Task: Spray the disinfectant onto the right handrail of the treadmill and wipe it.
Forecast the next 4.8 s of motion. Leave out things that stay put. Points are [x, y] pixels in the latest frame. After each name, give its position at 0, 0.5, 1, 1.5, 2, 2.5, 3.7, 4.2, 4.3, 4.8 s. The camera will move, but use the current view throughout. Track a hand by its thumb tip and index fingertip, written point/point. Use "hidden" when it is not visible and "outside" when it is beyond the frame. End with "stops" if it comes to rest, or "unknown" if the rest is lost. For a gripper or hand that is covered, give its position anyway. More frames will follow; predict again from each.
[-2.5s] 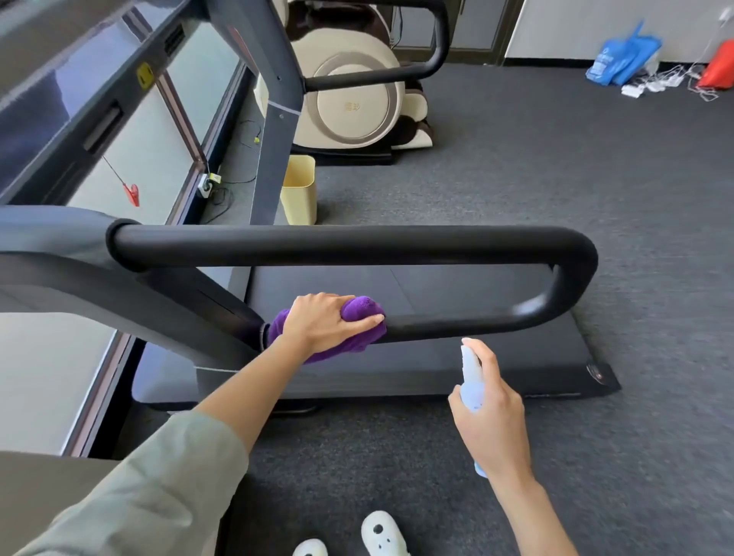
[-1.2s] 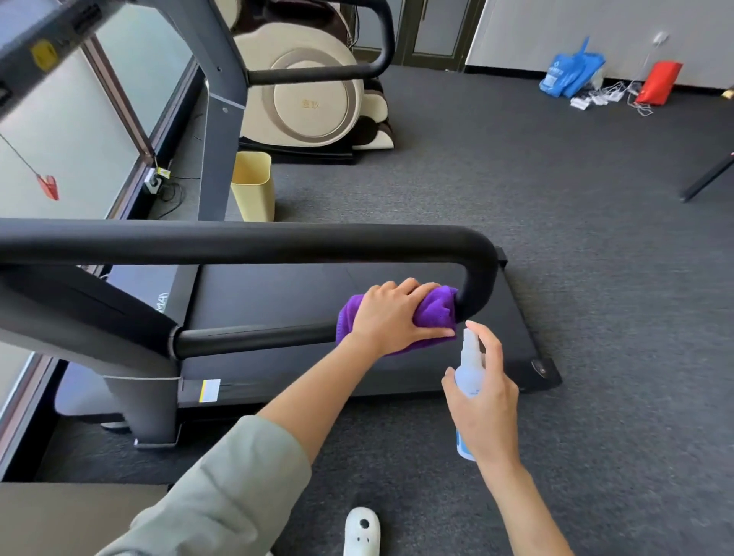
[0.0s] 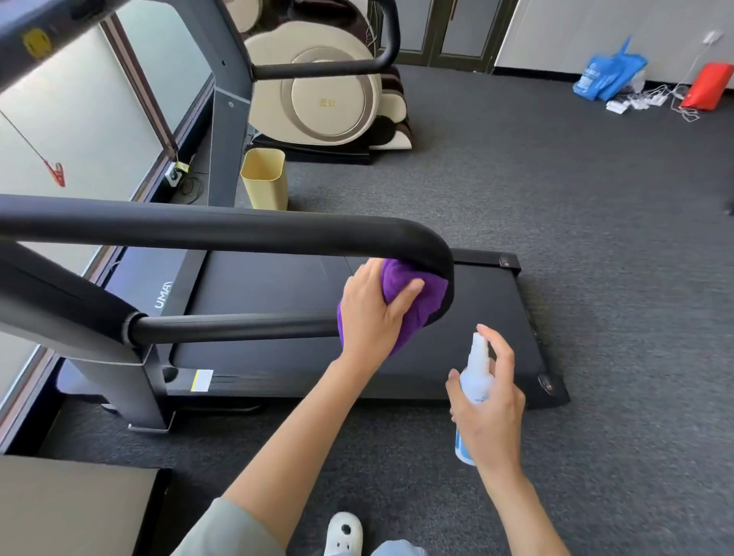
purple cloth: [401, 298] [406, 306] [336, 315] [364, 317] [207, 327] [319, 323] [267, 325] [194, 358] [198, 349] [198, 333]
small spray bottle: [474, 395] [491, 374] [455, 373] [441, 369] [377, 372] [386, 368] [407, 380] [362, 378] [360, 380] [355, 372]
left hand: [417, 268]/[402, 265] [449, 315]/[410, 282] [371, 337]/[339, 299] [397, 343]/[375, 295] [240, 351]/[226, 302] [345, 350]/[335, 294] [294, 343]/[276, 298] [166, 327]/[170, 332] [172, 310]/[161, 327] [183, 297]/[172, 334]
right hand: [451, 375]/[473, 329] [469, 356]/[494, 310] [437, 357]/[454, 313] [423, 353]/[441, 307] [360, 356]/[371, 307] [370, 352]/[382, 301] [389, 363]/[404, 319] [345, 367]/[350, 320] [343, 370]/[348, 323] [339, 363]/[340, 317]

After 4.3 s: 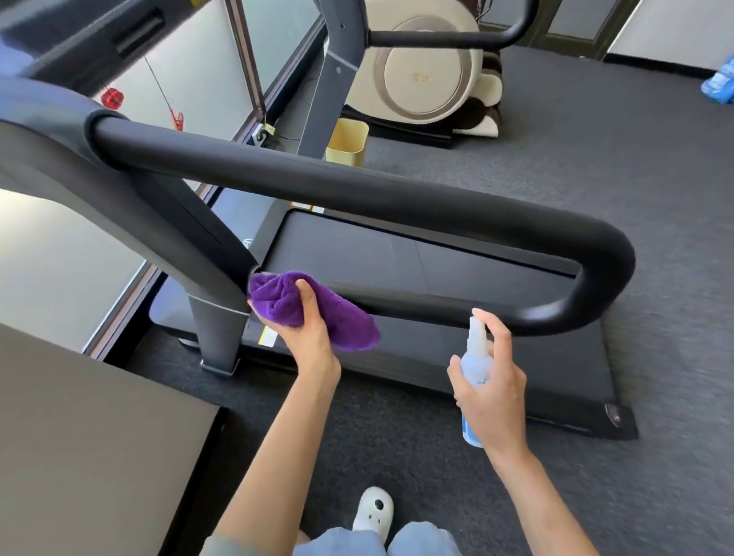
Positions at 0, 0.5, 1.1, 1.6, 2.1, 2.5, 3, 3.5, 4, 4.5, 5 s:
purple cloth: [312, 311] [305, 295] [395, 309] [542, 332] [404, 311] [290, 295] [363, 307] [455, 340] [308, 283] [369, 292] [409, 294]
small spray bottle: [475, 376] [469, 366] [517, 384] [598, 422] [532, 393] [490, 378] [523, 407] [556, 430] [498, 408] [507, 403] [538, 403]
left hand: [302, 270]/[277, 283] [300, 259]/[280, 291] [379, 273]/[360, 302] [533, 287]/[490, 310] [396, 272]/[376, 297] [285, 258]/[265, 302] [358, 268]/[335, 302] [456, 293]/[430, 309] [363, 279]/[302, 256] [445, 274]/[409, 288] [459, 301]/[439, 278]
right hand: [453, 360]/[472, 315] [447, 353]/[464, 307] [493, 366]/[520, 325] [566, 397]/[607, 361] [506, 374]/[535, 333] [463, 361]/[485, 318] [494, 389]/[523, 347] [525, 407]/[561, 366] [470, 390]/[497, 349] [480, 386]/[508, 344] [510, 384]/[542, 345]

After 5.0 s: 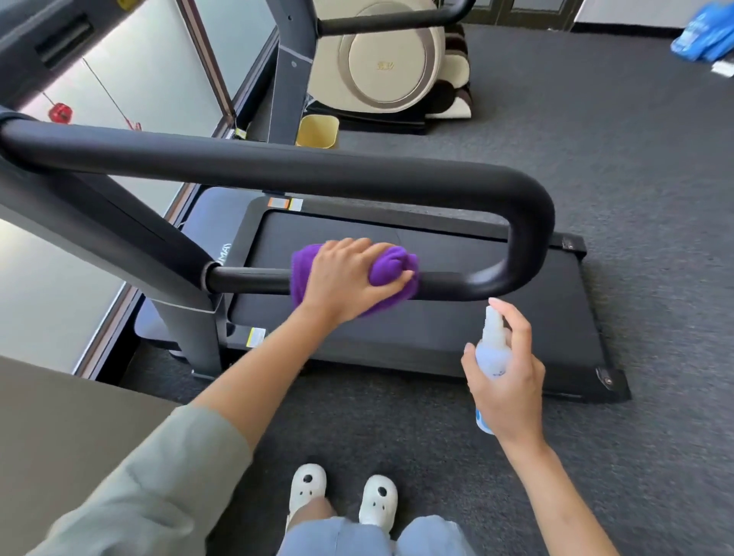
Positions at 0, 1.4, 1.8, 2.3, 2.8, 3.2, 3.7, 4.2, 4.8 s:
purple cloth: [361, 273] [455, 272] [428, 266] [421, 273] [429, 287] [446, 287] [519, 285] [535, 201] [387, 174]
small spray bottle: [492, 365] [524, 370] [556, 355] [644, 305] [589, 241] [563, 205] [505, 153] outside [370, 18]
left hand: [408, 273]/[392, 255] [485, 298]/[465, 241] [477, 272]/[439, 244] [467, 252]/[419, 262] [448, 257]/[409, 274] [463, 258]/[427, 277] [505, 286]/[482, 282] [535, 112]/[461, 221] [342, 116]/[338, 176]
right hand: [467, 350]/[489, 307] [498, 353]/[529, 310] [527, 336]/[564, 291] [605, 297]/[630, 244] [555, 247]/[567, 196] [538, 212]/[530, 164] [484, 167]/[478, 119] [515, 33]/outside [363, 56]/outside

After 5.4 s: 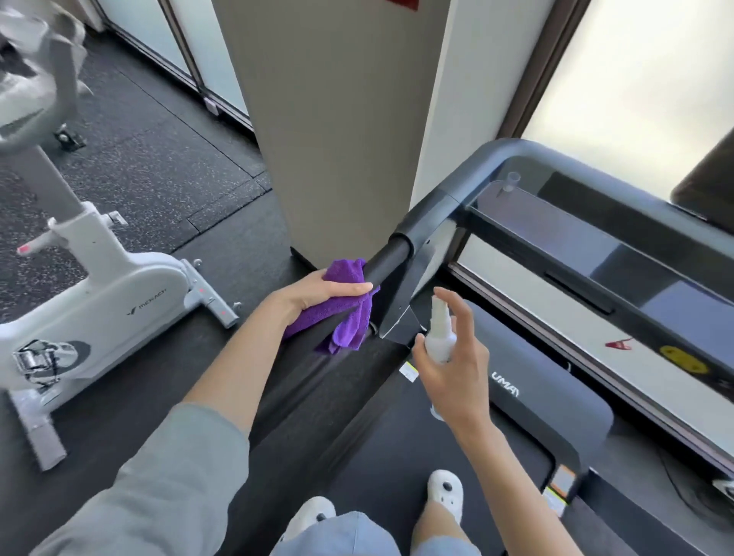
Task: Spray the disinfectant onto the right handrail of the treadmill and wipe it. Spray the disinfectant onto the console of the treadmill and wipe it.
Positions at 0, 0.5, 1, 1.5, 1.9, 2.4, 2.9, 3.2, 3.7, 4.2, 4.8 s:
purple cloth: [342, 303] [355, 296] [228, 421] [215, 429] [327, 315] [382, 230] [399, 213] [409, 206] [418, 195] [443, 177] [449, 178]
small spray bottle: [439, 349] [476, 312] [344, 362] [306, 387] [423, 318] [522, 212] [524, 203] [523, 199] [549, 184] [566, 183] [607, 165]
left hand: [374, 287]/[366, 288] [385, 269]/[373, 281] [254, 408]/[255, 397] [244, 425]/[247, 391] [367, 302]/[351, 282] [419, 221]/[377, 197] [434, 196]/[392, 184] [444, 187]/[402, 178] [456, 177]/[410, 172] [482, 162]/[434, 153] [491, 168]/[444, 154]
right hand: [419, 339]/[431, 295] [454, 309]/[455, 262] [329, 353]/[323, 304] [291, 379]/[279, 332] [406, 313]/[408, 269] [507, 217]/[504, 174] [506, 207]/[509, 163] [511, 203]/[512, 163] [535, 187]/[542, 144] [554, 186]/[563, 139] [595, 167]/[614, 123]

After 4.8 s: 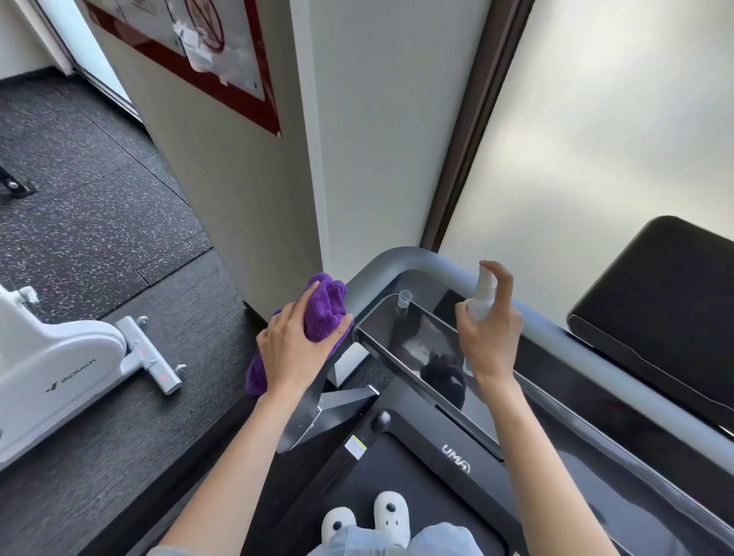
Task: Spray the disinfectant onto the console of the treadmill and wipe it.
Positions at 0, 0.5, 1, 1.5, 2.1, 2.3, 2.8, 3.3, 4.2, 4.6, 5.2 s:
purple cloth: [312, 320] [316, 321] [316, 322] [314, 322] [283, 357] [308, 332] [319, 319] [327, 315] [363, 280] [376, 275] [429, 269]
small spray bottle: [479, 310] [488, 370] [495, 375] [413, 297] [437, 319] [435, 321] [426, 306] [423, 310] [475, 332] [496, 325] [514, 319]
clear plastic bottle cap: [404, 299] [404, 299] [404, 299] [403, 298] [423, 319] [421, 320] [410, 301] [407, 305] [457, 321] [479, 312] [498, 306]
left hand: [350, 316]/[316, 285] [358, 320]/[322, 288] [354, 323]/[321, 289] [352, 324]/[318, 291] [325, 362]/[287, 325] [354, 337]/[318, 296] [364, 322]/[327, 283] [370, 321]/[338, 273] [406, 283]/[378, 243] [415, 284]/[399, 252] [481, 269]/[464, 254]
right hand: [470, 307]/[481, 267] [478, 369]/[484, 321] [484, 373]/[490, 325] [406, 298]/[410, 259] [417, 321]/[428, 275] [414, 322]/[428, 275] [401, 300]/[421, 254] [397, 305]/[416, 260] [447, 320]/[474, 279] [465, 311]/[502, 269] [487, 305]/[524, 266]

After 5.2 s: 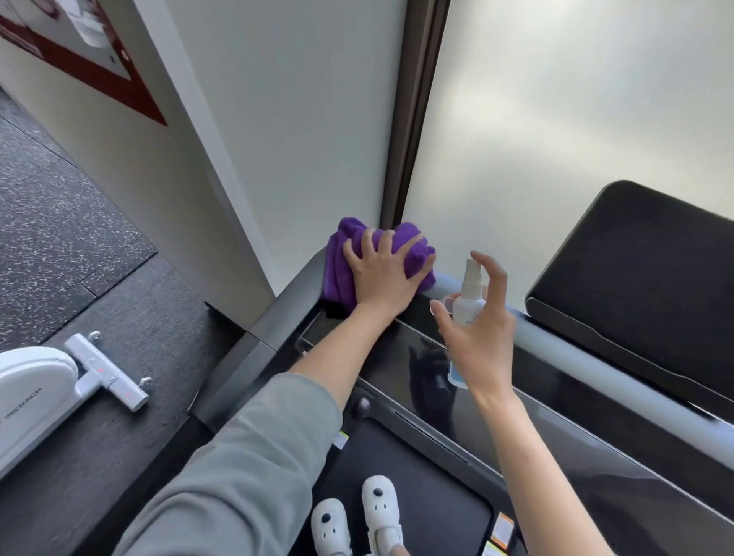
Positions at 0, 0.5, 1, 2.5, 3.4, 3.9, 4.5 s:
purple cloth: [376, 263] [363, 282] [351, 319] [360, 325] [255, 316] [262, 319] [354, 357]
small spray bottle: [466, 316] [488, 329] [482, 344] [466, 348] [351, 297] [382, 310] [511, 453]
clear plastic bottle cap: [447, 304] [467, 316] [464, 329] [445, 336] [339, 303] [341, 306] hidden
left hand: [430, 258]/[413, 241] [385, 305]/[381, 257] [383, 329]/[366, 295] [400, 339]/[384, 302] [260, 300]/[255, 306] [268, 304]/[264, 309] [366, 350]/[352, 346]
right hand: [436, 302]/[471, 256] [458, 312]/[495, 264] [450, 325]/[489, 280] [431, 329]/[470, 286] [341, 306]/[340, 257] [358, 302]/[379, 257] [489, 426]/[530, 380]

